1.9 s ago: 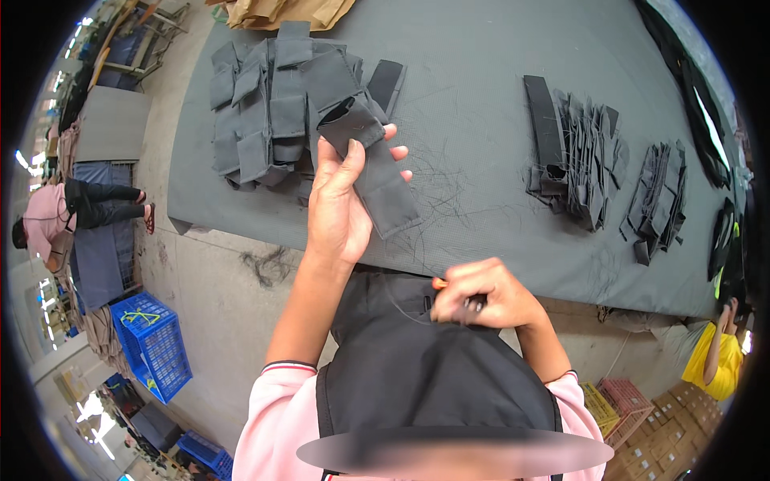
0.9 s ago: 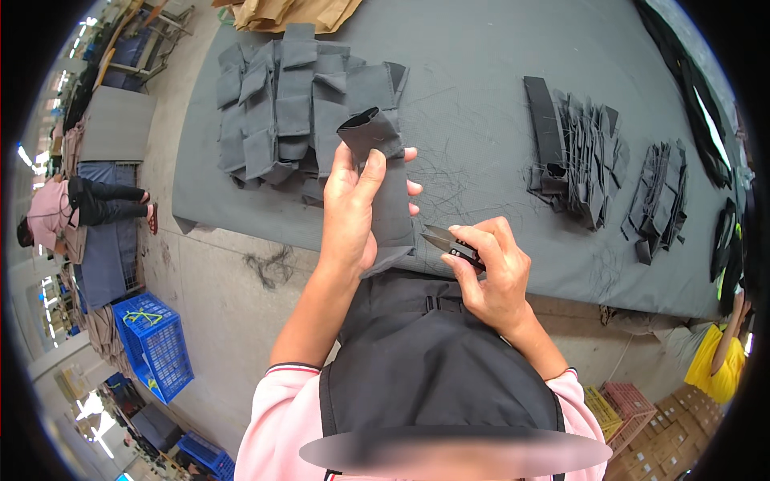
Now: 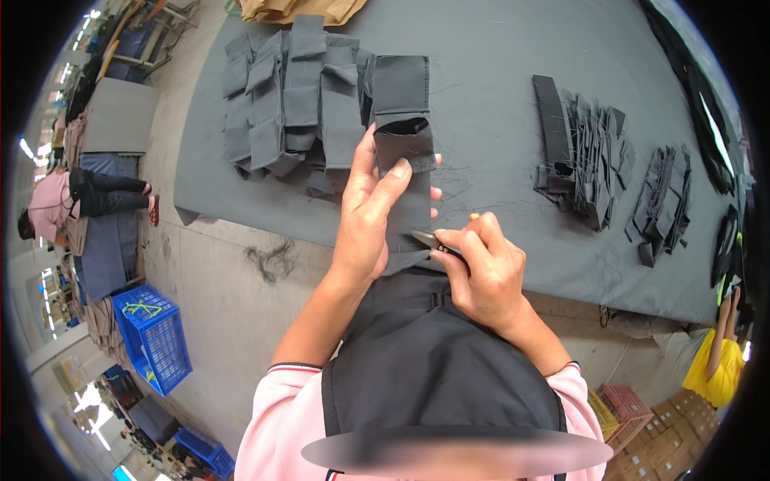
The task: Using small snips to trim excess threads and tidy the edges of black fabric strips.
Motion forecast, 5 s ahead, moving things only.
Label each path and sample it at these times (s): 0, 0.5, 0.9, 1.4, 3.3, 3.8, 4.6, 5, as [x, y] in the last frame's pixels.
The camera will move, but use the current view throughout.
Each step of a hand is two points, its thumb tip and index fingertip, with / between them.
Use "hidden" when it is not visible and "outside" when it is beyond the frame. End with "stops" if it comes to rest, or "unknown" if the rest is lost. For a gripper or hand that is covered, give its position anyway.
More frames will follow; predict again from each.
small black thread snips with orange cord: [440, 245] [427, 252] [434, 302] [473, 242] [435, 268] [451, 282] [497, 219] [458, 233]
dark gray fabric strip with loops: [404, 162] [418, 179] [401, 171] [398, 169] [426, 218] [416, 223] [410, 213] [418, 216]
left hand: [403, 161]/[391, 123] [415, 183]/[419, 143] [398, 159]/[402, 140] [396, 157]/[399, 144] [413, 233]/[404, 189] [409, 212]/[421, 205] [404, 194]/[419, 203] [406, 199]/[425, 211]
right hand: [439, 250]/[445, 232] [434, 261]/[439, 244] [434, 288]/[420, 269] [438, 240]/[445, 236] [439, 260]/[435, 246] [431, 271]/[431, 258] [466, 215]/[471, 218] [444, 237]/[451, 223]

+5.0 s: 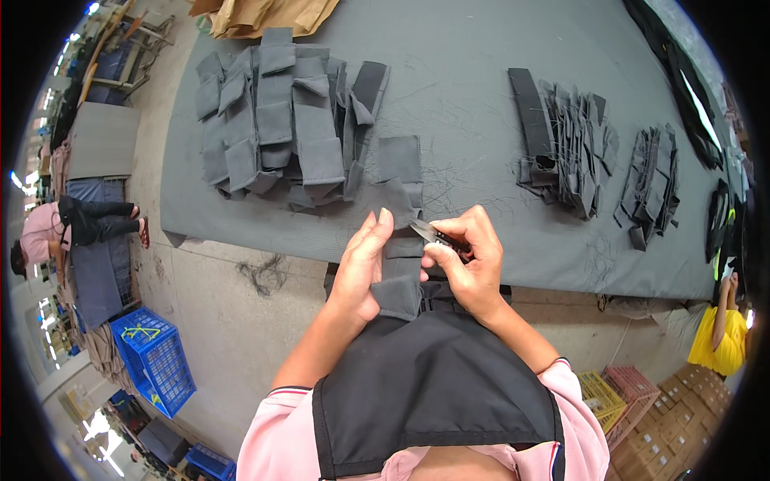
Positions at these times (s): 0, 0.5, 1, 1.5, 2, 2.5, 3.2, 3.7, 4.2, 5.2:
small black thread snips with orange cord: [442, 238] [446, 234] [447, 214] [474, 220] [444, 219] [479, 172] [424, 167] [475, 216] [453, 249] [428, 246]
dark gray fabric strip with loops: [401, 224] [403, 224] [407, 224] [386, 208] [409, 201] [421, 219] [403, 214] [399, 249] [400, 246] [406, 253]
left hand: [387, 208]/[407, 218] [385, 211]/[407, 215] [398, 214]/[414, 206] [366, 183]/[389, 175] [407, 224]/[391, 174] [421, 241]/[406, 208] [437, 261]/[396, 255] [419, 258]/[400, 225] [419, 260]/[405, 224] [411, 270]/[402, 242]
right hand: [428, 243]/[434, 228] [437, 241]/[442, 229] [433, 214]/[437, 215] [443, 217]/[451, 234] [423, 225]/[416, 194] [461, 174]/[456, 175] [412, 176]/[415, 179] [448, 213]/[448, 193] [444, 255]/[451, 233] [426, 252]/[430, 236]

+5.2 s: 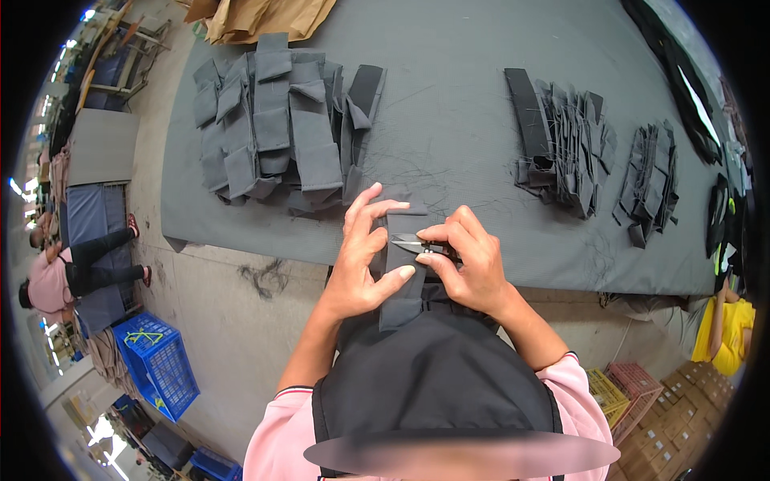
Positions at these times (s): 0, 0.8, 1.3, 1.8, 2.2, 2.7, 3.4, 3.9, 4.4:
small black thread snips with orange cord: [427, 248] [453, 245] [466, 241] [480, 258] [485, 246] [440, 294] [475, 231] [456, 230] [447, 229]
dark gray fabric strip with loops: [405, 255] [415, 264] [408, 247] [408, 244] [370, 203] [411, 211] [411, 221] [417, 227] [418, 232]
left hand: [410, 271]/[401, 244] [413, 230]/[408, 242] [417, 243]/[392, 253] [409, 212]/[401, 232] [355, 159]/[360, 177] [393, 160]/[401, 184] [416, 220]/[411, 215] [417, 221]/[415, 218] [427, 229]/[412, 232]
right hand: [425, 253]/[429, 237] [435, 248]/[449, 236] [444, 245]/[446, 238] [472, 238]/[466, 232] [467, 238]/[452, 233] [428, 272]/[419, 260] [454, 228]/[469, 207] [447, 237]/[459, 217] [445, 236]/[454, 212]

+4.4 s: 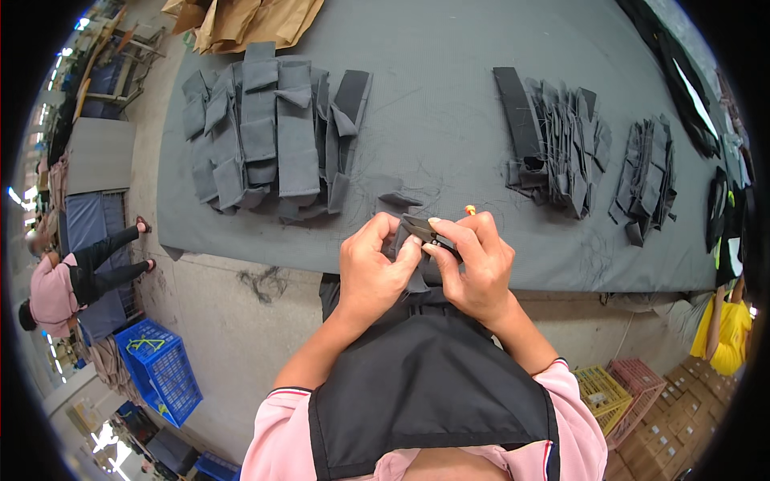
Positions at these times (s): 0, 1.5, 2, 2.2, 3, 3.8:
small black thread snips with orange cord: [433, 237] [447, 248] [424, 201] [454, 225] [437, 265] [444, 275]
dark gray fabric strip with loops: [405, 240] [391, 250] [407, 250] [387, 242] [389, 246] [402, 257]
left hand: [414, 237]/[400, 241] [378, 227]/[384, 238] [399, 229]/[406, 234] [379, 211]/[390, 222] [383, 216]/[385, 236] [399, 227]/[364, 258]
right hand: [432, 244]/[439, 220] [417, 252]/[420, 233] [408, 211]/[412, 217] [435, 230]/[443, 212] [428, 269]/[435, 250] [443, 282]/[449, 262]

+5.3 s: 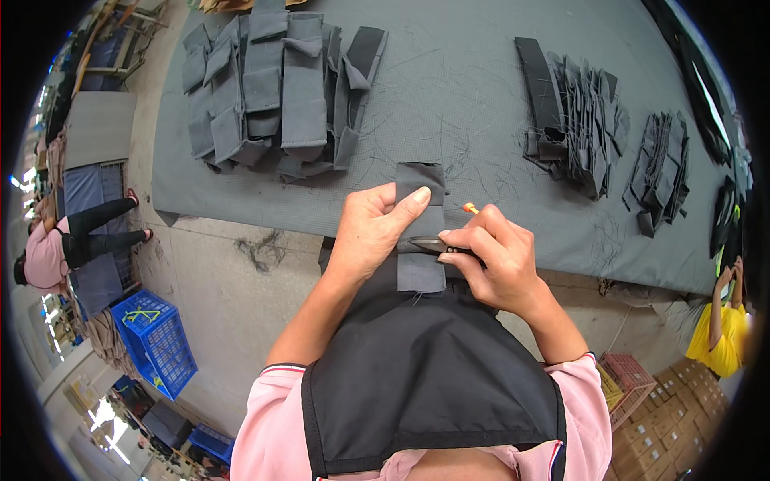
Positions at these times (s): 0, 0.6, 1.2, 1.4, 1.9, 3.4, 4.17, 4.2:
small black thread snips with orange cord: [440, 247] [446, 247] [435, 250] [434, 250] [438, 250] [549, 132] [512, 174] [513, 177]
black fabric strip: hidden hidden hidden hidden hidden [526, 92] [463, 148] [462, 151]
left hand: [426, 191]/[433, 200] [426, 190]/[433, 200] [427, 191]/[434, 202] [428, 190]/[434, 203] [429, 185]/[434, 202] [388, 137]/[383, 99] [438, 157]/[460, 134] [437, 160]/[459, 136]
right hand: [444, 257]/[450, 239] [449, 257]/[454, 240] [441, 259]/[448, 243] [442, 259]/[448, 242] [441, 258]/[450, 241] [537, 119]/[553, 88] [469, 173]/[475, 145] [470, 176]/[474, 150]

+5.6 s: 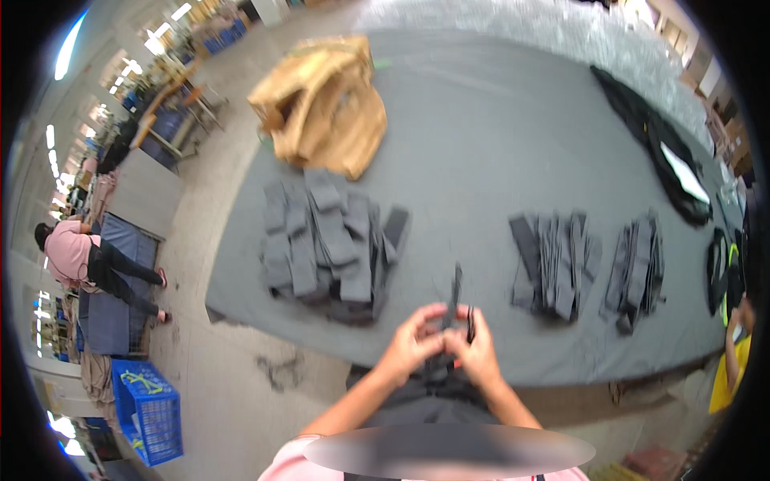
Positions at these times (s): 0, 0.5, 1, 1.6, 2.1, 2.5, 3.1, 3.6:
small black thread snips with orange cord: [470, 327] [464, 321] [465, 325] [486, 309] [485, 309] [495, 318] [491, 318] [491, 313]
black fabric strip: [450, 315] [444, 307] [439, 330] [456, 301] [453, 297] [471, 305] stops
left hand: [447, 338]/[443, 307] [440, 331]/[440, 301] [426, 338]/[428, 320] [450, 313]/[435, 297] [442, 297]/[447, 277] [465, 317]/[454, 300] [449, 306]/[456, 292] [456, 303]/[460, 302]
right hand: [445, 332]/[455, 314] [439, 326]/[452, 309] [459, 332]/[454, 302] [464, 319]/[471, 287] [461, 317]/[468, 287] [468, 319]/[483, 292] [479, 325]/[490, 289] [475, 322]/[478, 298]

